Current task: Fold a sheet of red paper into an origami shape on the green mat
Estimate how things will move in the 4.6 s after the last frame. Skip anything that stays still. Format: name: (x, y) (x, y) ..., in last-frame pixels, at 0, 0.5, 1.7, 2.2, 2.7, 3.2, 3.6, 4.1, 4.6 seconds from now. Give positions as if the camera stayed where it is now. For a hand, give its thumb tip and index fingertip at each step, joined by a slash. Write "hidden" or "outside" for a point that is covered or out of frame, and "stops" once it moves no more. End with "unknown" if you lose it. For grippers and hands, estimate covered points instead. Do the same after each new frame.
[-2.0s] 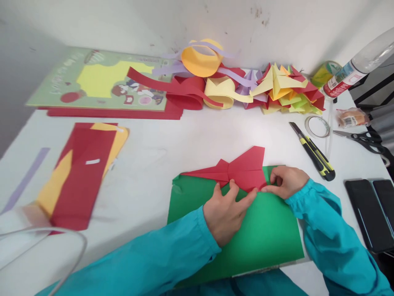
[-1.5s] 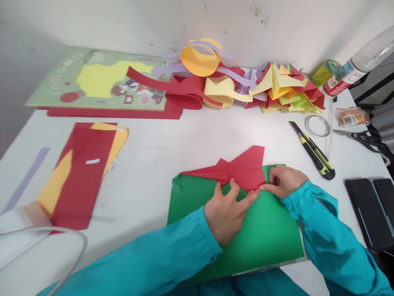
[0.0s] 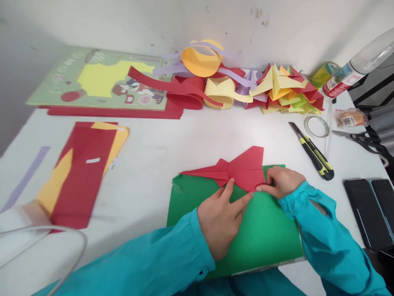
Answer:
red origami paper airplane: (238, 171) (238, 170) (238, 172) (240, 175) (245, 183) (247, 182) (243, 179) (235, 180) (237, 179)
left hand: (238, 227)/(248, 208) (242, 223)/(242, 213) (203, 170)/(202, 158) (209, 178)/(206, 172) (231, 179)/(227, 183) (233, 194)/(226, 192) (228, 192)/(229, 196) (224, 185)/(223, 192) (227, 182)/(227, 186)
right hand: (257, 187)/(270, 185) (267, 185)/(279, 184) (252, 187)/(272, 187) (266, 168)/(272, 165) (246, 205)/(245, 197) (251, 209)/(251, 193) (237, 195)/(236, 193) (241, 183)/(238, 186) (239, 180)/(236, 181)

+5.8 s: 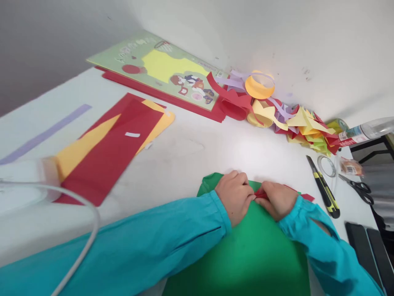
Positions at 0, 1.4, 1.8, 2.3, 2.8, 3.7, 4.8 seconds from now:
red origami paper airplane: (261, 195) (261, 205) (262, 206) (263, 205) (266, 206) (263, 207) (262, 207)
left hand: (255, 195)/(252, 199) (252, 194)/(245, 200) (251, 194)/(245, 196) (250, 193)/(242, 193) (269, 269)/(260, 223) (238, 200)/(238, 203) (239, 196)/(232, 200)
right hand: (255, 201)/(260, 197) (261, 200)/(267, 208) (260, 201)/(270, 207) (259, 200)/(270, 206) (259, 201)/(269, 207) stops

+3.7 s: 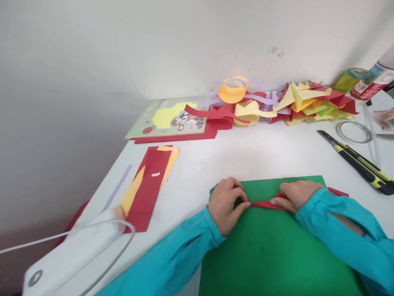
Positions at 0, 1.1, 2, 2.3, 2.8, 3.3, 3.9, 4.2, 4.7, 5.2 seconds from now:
left hand: (246, 202)/(246, 204) (242, 198)/(240, 203) (243, 200)/(237, 204) (257, 228)/(256, 214) (282, 270)/(266, 220) (265, 231)/(265, 219) (260, 230)/(264, 218) stops

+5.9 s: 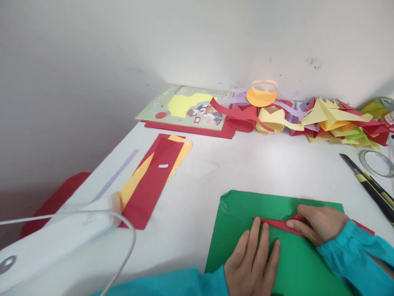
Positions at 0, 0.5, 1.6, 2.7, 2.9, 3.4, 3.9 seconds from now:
red origami paper airplane: (290, 224) (290, 224) (297, 226) (296, 227) (297, 228) (295, 223) (300, 227)
left hand: (278, 262)/(278, 242) (275, 253)/(280, 240) (313, 295)/(291, 241) (290, 260)/(295, 240) (290, 263)/(295, 241) outside/(297, 243) outside/(297, 243)
right hand: (287, 219)/(302, 224) (287, 220)/(303, 225) (300, 225)/(304, 229) (299, 215)/(309, 229) (298, 215)/(308, 228) (298, 230)/(306, 226) (302, 236)/(310, 227)

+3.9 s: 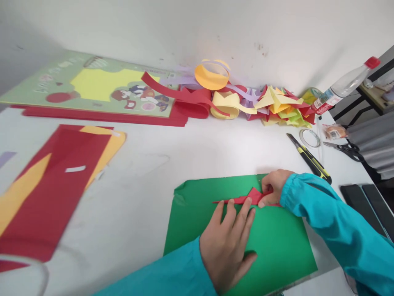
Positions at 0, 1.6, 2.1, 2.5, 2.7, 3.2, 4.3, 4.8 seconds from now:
red origami paper airplane: (257, 198) (263, 197) (264, 198) (264, 196) (265, 197) (265, 198) (266, 197) (263, 198)
left hand: (259, 255)/(255, 212) (265, 248)/(265, 202) (265, 248)/(262, 204) (264, 246)/(262, 204) (265, 247)/(262, 205) (264, 245)/(261, 204) (265, 246)/(262, 204) (267, 246)/(259, 206)
right hand: (258, 205)/(265, 196) (267, 202)/(278, 196) unknown

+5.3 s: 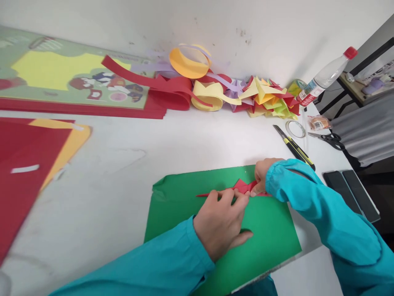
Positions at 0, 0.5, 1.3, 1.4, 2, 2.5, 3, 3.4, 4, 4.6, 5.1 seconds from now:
red origami paper airplane: (249, 188) (251, 188) (238, 189) (234, 188) (215, 174) (215, 176) (220, 178) (219, 174) (217, 173) stops
left hand: (252, 234)/(247, 195) (248, 220)/(246, 190) (239, 193)/(234, 192) (235, 189)/(230, 190) (213, 171)/(197, 178) (212, 179)/(198, 181) (209, 186)/(205, 193) (214, 174)/(197, 183) (206, 174)/(195, 185) (211, 175)/(201, 173) (211, 177)/(199, 178)
right hand: (250, 195)/(264, 188) (259, 196)/(262, 189) (240, 188)/(245, 193) (236, 189)/(242, 192) (206, 179)/(227, 175) (211, 183)/(228, 178) (208, 178)/(227, 186) (214, 169)/(233, 176) (216, 168)/(231, 175) (220, 171)/(219, 171) (215, 175)/(221, 180)

